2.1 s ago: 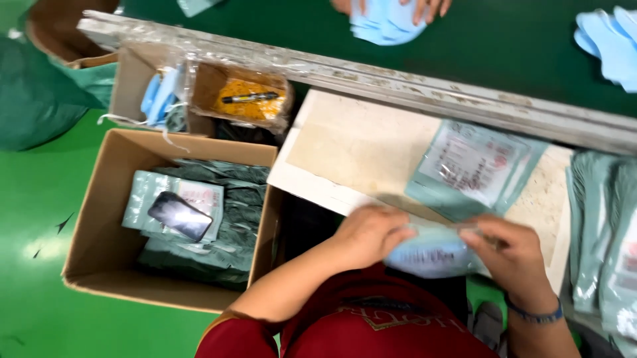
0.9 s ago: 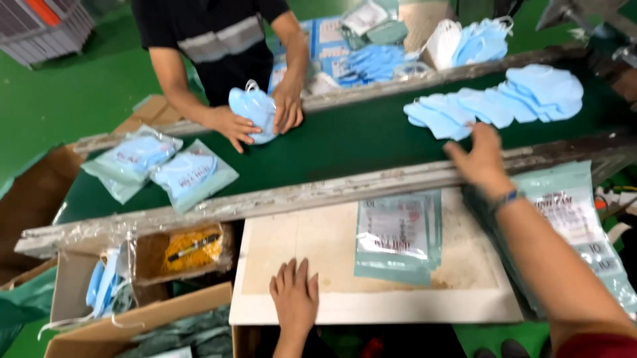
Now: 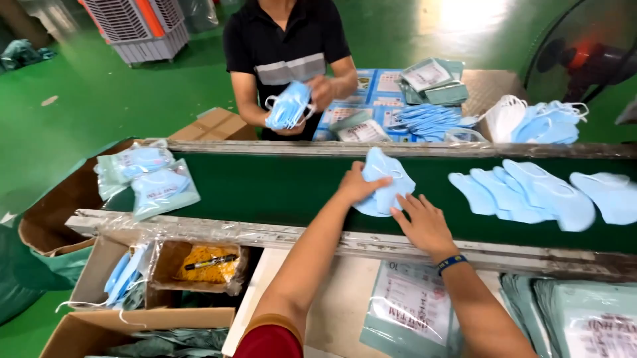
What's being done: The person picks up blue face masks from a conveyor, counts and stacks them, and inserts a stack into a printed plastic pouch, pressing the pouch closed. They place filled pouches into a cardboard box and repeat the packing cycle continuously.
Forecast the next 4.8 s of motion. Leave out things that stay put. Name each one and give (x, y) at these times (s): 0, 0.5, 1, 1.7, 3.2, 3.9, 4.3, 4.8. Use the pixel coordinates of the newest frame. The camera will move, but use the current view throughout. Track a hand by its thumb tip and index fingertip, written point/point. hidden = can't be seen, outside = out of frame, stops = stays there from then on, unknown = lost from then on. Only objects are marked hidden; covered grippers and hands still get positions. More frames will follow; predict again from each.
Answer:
stack of blue face masks: (383, 184) (370, 261) (337, 306) (352, 313) outside stops
printed plastic mask pouch: (408, 308) (408, 308) (408, 308) (408, 308) (409, 290) stops
left hand: (389, 182)/(362, 166) (367, 283)/(359, 213) (345, 339)/(334, 285) (332, 353)/(327, 292) outside outside outside outside
right hand: (394, 212)/(399, 195) (399, 288)/(393, 270) (356, 324)/(361, 287) (364, 337)/(360, 316) (407, 326)/(418, 313) (407, 329)/(413, 330) (409, 334)/(416, 333) (403, 322)/(405, 310)

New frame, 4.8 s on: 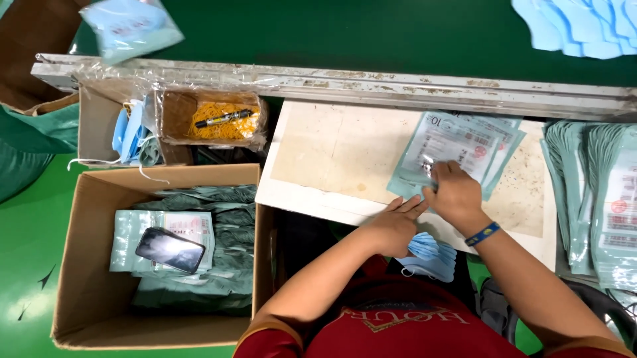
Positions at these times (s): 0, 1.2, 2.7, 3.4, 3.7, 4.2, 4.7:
stack of blue face masks: (431, 257) (411, 226) hidden hidden hidden hidden hidden
printed plastic mask pouch: (445, 157) (400, 232) (457, 239) (370, 114) (192, 47) stops
stack of blue face masks: (577, 26) (577, 26) (577, 26) (577, 26) (580, 6) (459, 33) (461, 72)
left hand: (408, 259)/(403, 244) (409, 237)/(417, 226) (405, 220)/(396, 215) (301, 117)/(303, 115) (312, 144)/(301, 127) (434, 48)/(398, 50) (441, 90)/(427, 39)
right hand: (429, 187)/(432, 176) (394, 253)/(384, 212) (450, 208)/(448, 202) (501, 154)/(518, 124) (578, 30)/(624, 10) (469, 60)/(478, 50) (468, 84)/(469, 48)

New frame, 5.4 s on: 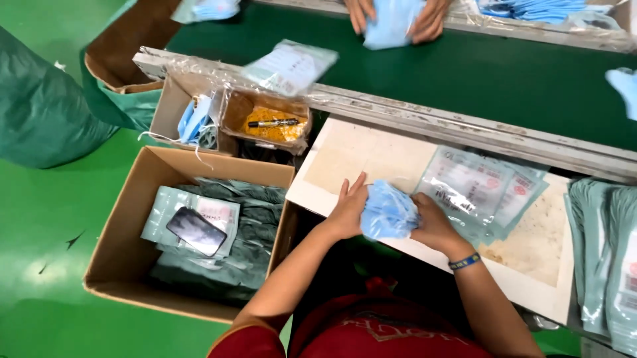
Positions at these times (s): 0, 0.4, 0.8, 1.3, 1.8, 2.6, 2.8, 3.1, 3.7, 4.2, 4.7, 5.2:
stack of blue face masks: (388, 211) (404, 220) (407, 281) (418, 298) (409, 243) (418, 258) hidden hidden hidden hidden hidden hidden
printed plastic mask pouch: (460, 191) (460, 191) (460, 191) (449, 206) (439, 220) (414, 260) (432, 302) (423, 277) (413, 227) (333, 52) stops
stack of blue face masks: hidden (586, 105) (586, 105) (586, 105) (586, 105) (586, 105) (586, 105) (586, 105) (586, 105) (608, 82) (518, 77) (445, 174)
left hand: (382, 231)/(375, 193) (393, 239)/(387, 202) (382, 291)/(394, 261) (410, 304)/(420, 280) (399, 242)/(406, 226) (416, 272)/(429, 261) (412, 311)/(425, 306) (406, 269)/(404, 237) (365, 218)/(368, 225) (388, 159)/(388, 149) (494, 95)/(463, 73) (406, 207)/(406, 159)
right hand: (400, 233)/(402, 207) (405, 237)/(408, 217) (436, 268)/(421, 254) (445, 242)/(443, 234) (444, 226)/(433, 219) (407, 274)/(408, 230) (413, 290)/(412, 275) (425, 269)/(422, 260) (469, 227)/(472, 204) (589, 108)/(620, 112) (483, 113)/(500, 103) (431, 225)/(428, 184)

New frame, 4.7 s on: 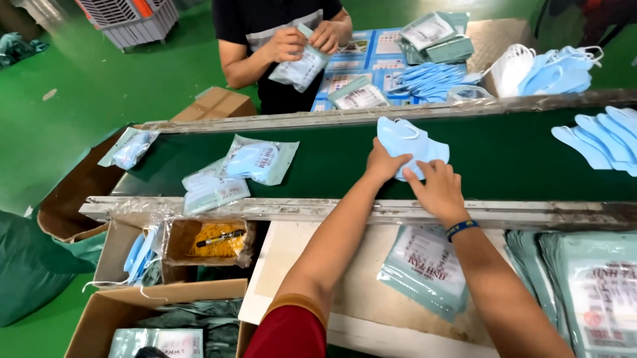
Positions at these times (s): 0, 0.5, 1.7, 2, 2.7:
stack of blue face masks: (410, 148) (346, 264) (340, 338) (328, 326) (380, 344)
printed plastic mask pouch: (426, 266) (426, 266) (426, 266) (422, 255) (412, 251)
left hand: (412, 155)/(384, 140) (356, 281)/(347, 233) outside/(346, 308) (340, 351)/(353, 314) (402, 337)/(402, 282)
right hand: (406, 174)/(419, 161) (384, 295)/(372, 253) (377, 357)/(364, 329) (420, 290)/(426, 269) (413, 271)/(404, 255)

